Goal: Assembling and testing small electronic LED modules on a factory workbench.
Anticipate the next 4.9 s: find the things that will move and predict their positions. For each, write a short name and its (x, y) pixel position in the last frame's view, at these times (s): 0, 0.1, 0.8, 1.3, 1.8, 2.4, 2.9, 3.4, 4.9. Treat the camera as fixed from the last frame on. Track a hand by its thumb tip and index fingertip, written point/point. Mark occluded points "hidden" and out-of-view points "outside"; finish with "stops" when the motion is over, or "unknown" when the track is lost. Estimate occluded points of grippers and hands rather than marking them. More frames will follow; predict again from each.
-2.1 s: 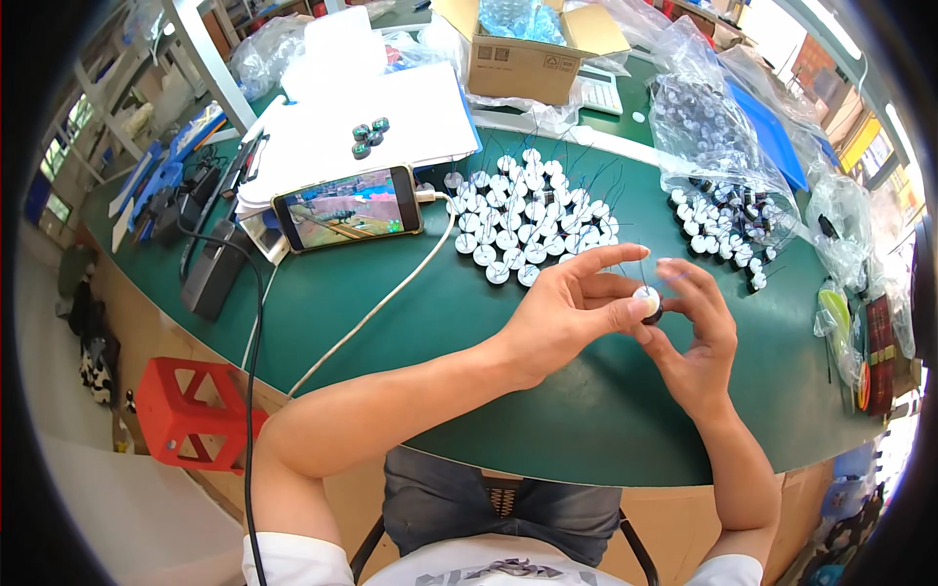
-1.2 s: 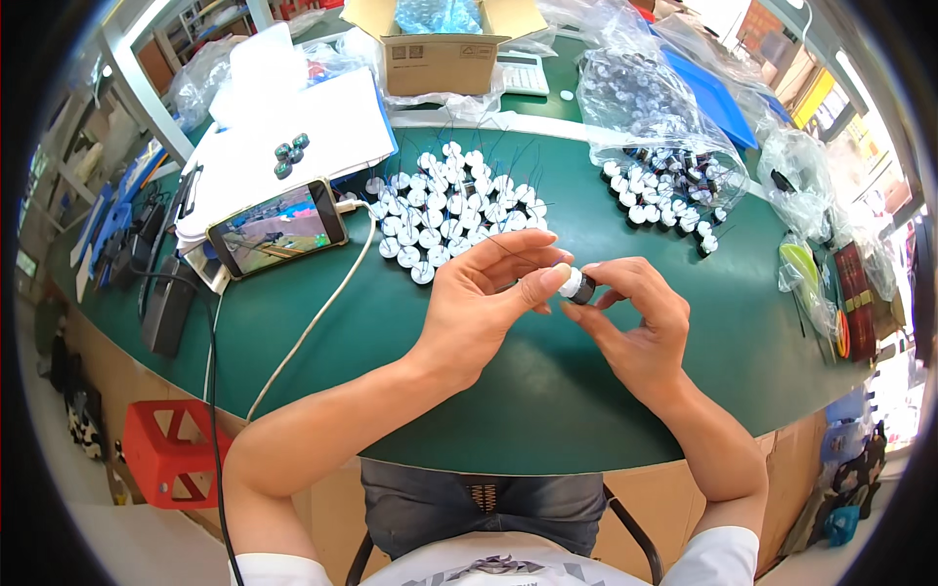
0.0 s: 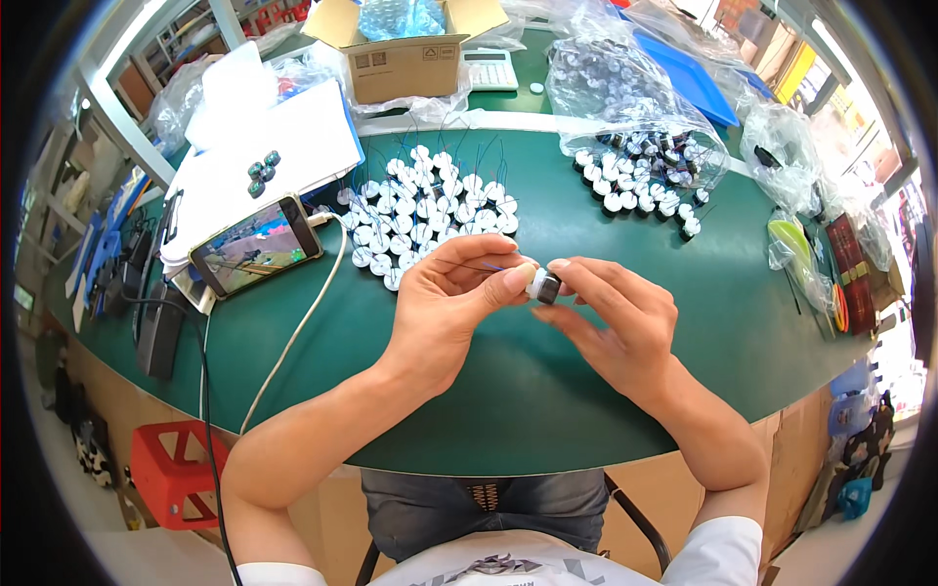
right hand: (546, 304)/(561, 266) (544, 310)/(555, 267) (551, 301)/(559, 268) (548, 306)/(556, 269) (544, 310)/(553, 274) (543, 311)/(553, 275) (542, 305)/(555, 271) (542, 309)/(555, 279) (542, 313)/(562, 285)

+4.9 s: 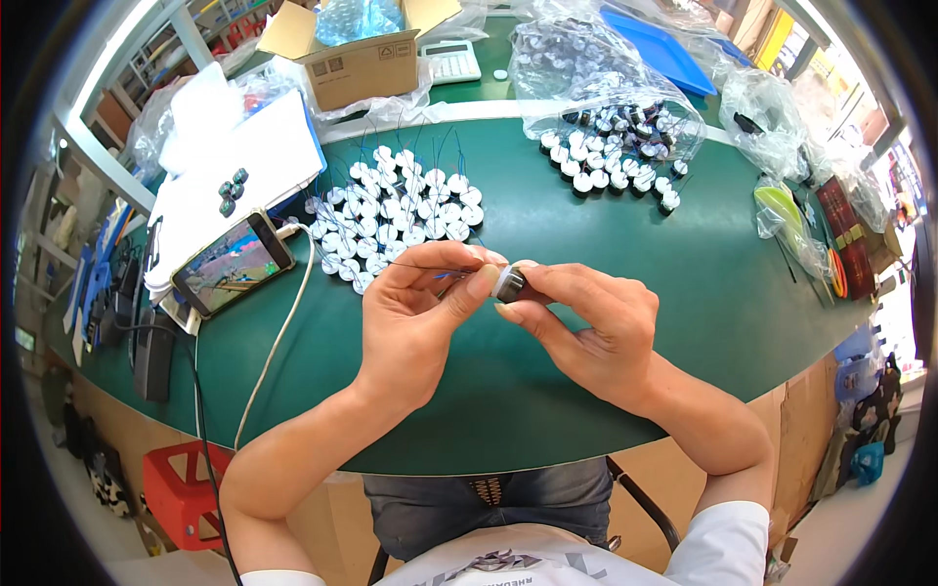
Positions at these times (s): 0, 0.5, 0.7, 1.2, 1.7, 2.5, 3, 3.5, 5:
round white and black wired LED module: (509, 284) (520, 275) (518, 271) (534, 289) (533, 292) (524, 292) (529, 293) (527, 291) (459, 251)
left hand: (480, 284)/(472, 259) (499, 276)/(497, 254) (499, 274)/(496, 251) (510, 291)/(513, 264) (517, 304)/(523, 272) (515, 284)/(526, 245) (520, 281)/(527, 246) (514, 283)/(527, 244) (551, 374)/(548, 334)
right hand: (507, 306)/(523, 275) (523, 295)/(521, 256) (525, 293)/(521, 254) (518, 300)/(508, 264) (523, 309)/(510, 279) (508, 306)/(505, 266) (511, 308)/(510, 271) (514, 306)/(511, 271) (531, 297)/(502, 227)

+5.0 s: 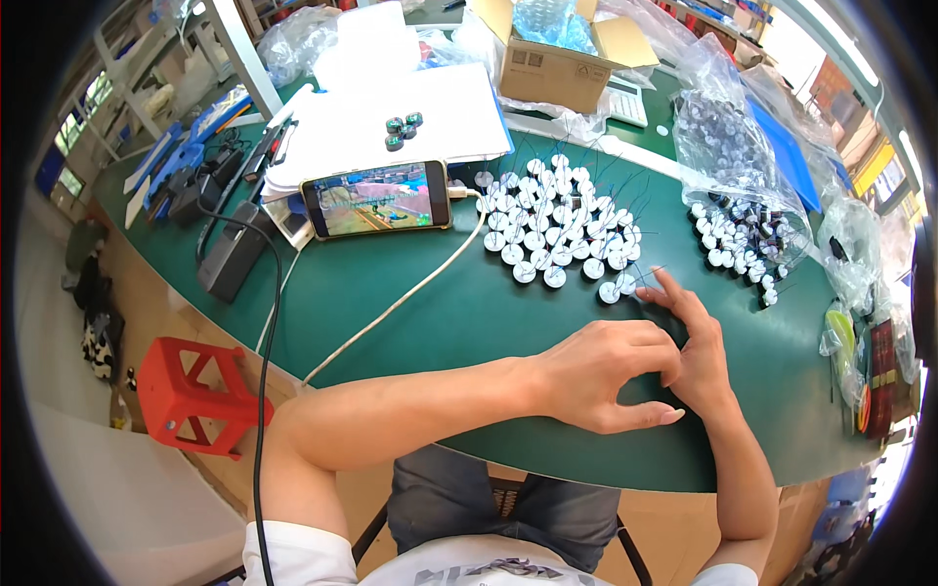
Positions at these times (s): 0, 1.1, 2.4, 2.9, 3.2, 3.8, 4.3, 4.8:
round white and black wired LED module: hidden hidden hidden (680, 298) (664, 313) (671, 324) (690, 311) (671, 318)
left hand: (665, 406)/(676, 373) (645, 372)/(668, 315) (637, 378)/(655, 342) (668, 334)/(665, 280) (669, 332)/(669, 277) (672, 343)/(678, 291) (652, 349)/(665, 296) (639, 323)/(657, 266)
right hand: (649, 339)/(654, 272) (739, 273)/(773, 222) (693, 268)/(717, 253) (676, 308)/(682, 284) (660, 327)/(662, 296) (655, 337)/(673, 307) (674, 320)/(693, 295) (653, 328)/(669, 301)

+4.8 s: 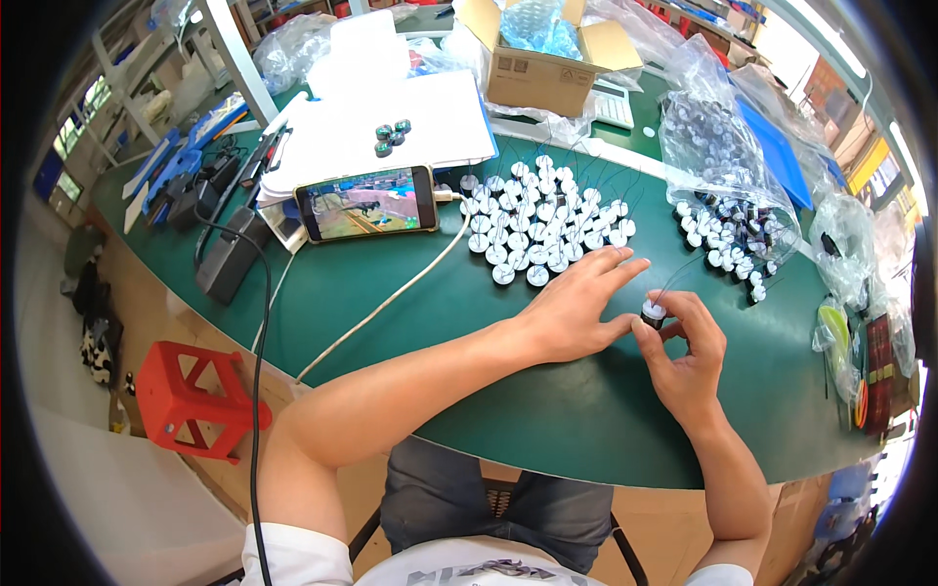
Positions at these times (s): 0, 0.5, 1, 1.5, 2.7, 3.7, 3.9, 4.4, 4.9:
round white and black wired LED module: (654, 312) (660, 307) (650, 333) (641, 313) (646, 315) (647, 318) (647, 307) (636, 315) (601, 296)
left hand: (623, 319)/(641, 263) (643, 319)/(655, 284) (647, 324)/(658, 315) (636, 307)/(636, 302) (632, 310)/(634, 290) (628, 318)/(632, 300) (628, 305)/(631, 274) (631, 315)/(632, 283) (601, 305)/(630, 249)
right hand: (635, 322)/(651, 296) (655, 318)/(654, 288) (665, 334)/(634, 302) (641, 328)/(644, 300) (637, 336)/(657, 304) (638, 335)/(657, 303) (644, 324)/(652, 295) (648, 311)/(619, 320) (679, 295)/(699, 266)

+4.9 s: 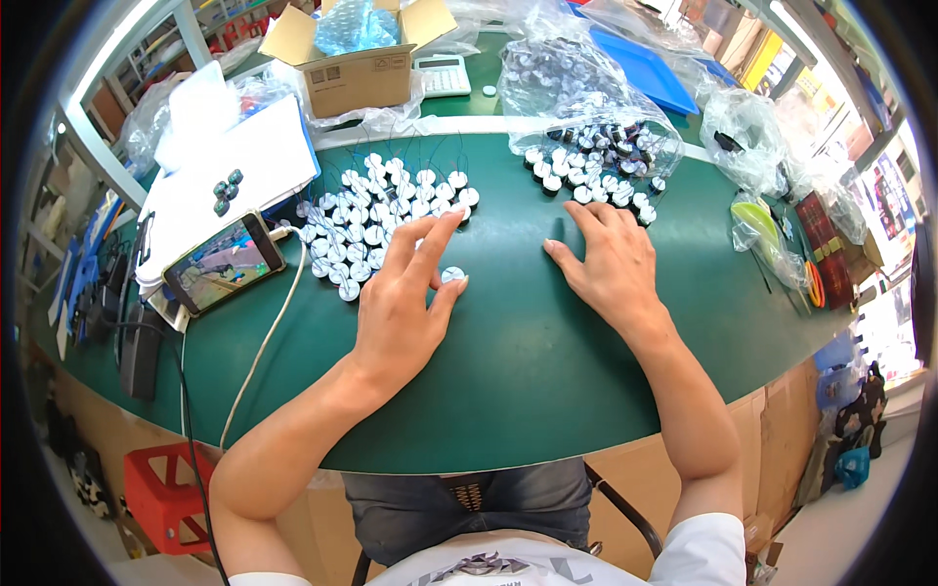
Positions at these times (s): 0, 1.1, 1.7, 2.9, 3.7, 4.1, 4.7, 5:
round white and black wired LED module: (453, 278) (407, 252) stops
left hand: (461, 285)/(464, 220) (505, 295)/(492, 242) (486, 277)/(487, 252) (487, 285)/(485, 270) (475, 279)/(473, 249) (479, 284)/(475, 248) stops
right hand: (555, 244)/(570, 206) (500, 329)/(490, 284) (504, 312)/(500, 257) (502, 303)/(506, 270) (500, 301)/(511, 261) (501, 306)/(514, 265) stops

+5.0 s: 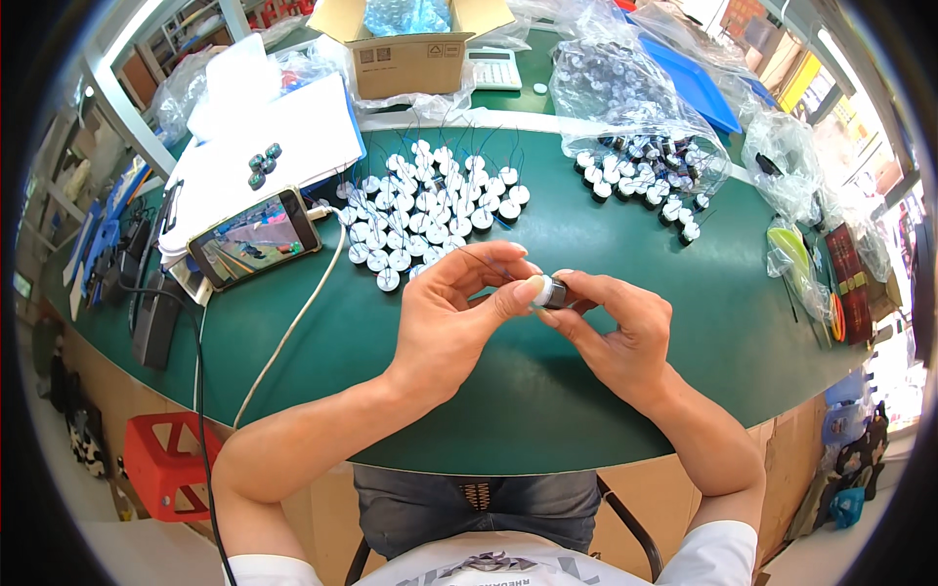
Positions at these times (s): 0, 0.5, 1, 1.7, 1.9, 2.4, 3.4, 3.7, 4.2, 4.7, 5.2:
round white and black wired LED module: (548, 292) (555, 297) (561, 289) (550, 303) (564, 273) (473, 252) (473, 252) (473, 252) hidden hidden hidden
round white and black wired LED module: (690, 231) (690, 231) (690, 231) (690, 231) (690, 231) (690, 231) (695, 225) (556, 265) (532, 269) (540, 283) (542, 284)
left hand: (530, 289)/(522, 254) (540, 302)/(536, 270) (545, 305)/(553, 249) (546, 288)/(544, 256) (573, 345)/(558, 326) (550, 345)/(552, 288) (547, 337)/(553, 293) (540, 285)/(540, 229) (529, 293)/(522, 225) (533, 303)/(533, 227) (533, 303)/(522, 222)
right hand: (544, 313)/(561, 275) (546, 315)/(559, 281) (557, 308)/(566, 269) (548, 316)/(555, 284) (563, 288)/(570, 265) (579, 267)/(587, 228) (683, 240)/(702, 173) (563, 290)/(562, 226) (545, 286)/(549, 227) (558, 293)/(549, 267) (563, 300)/(553, 270)

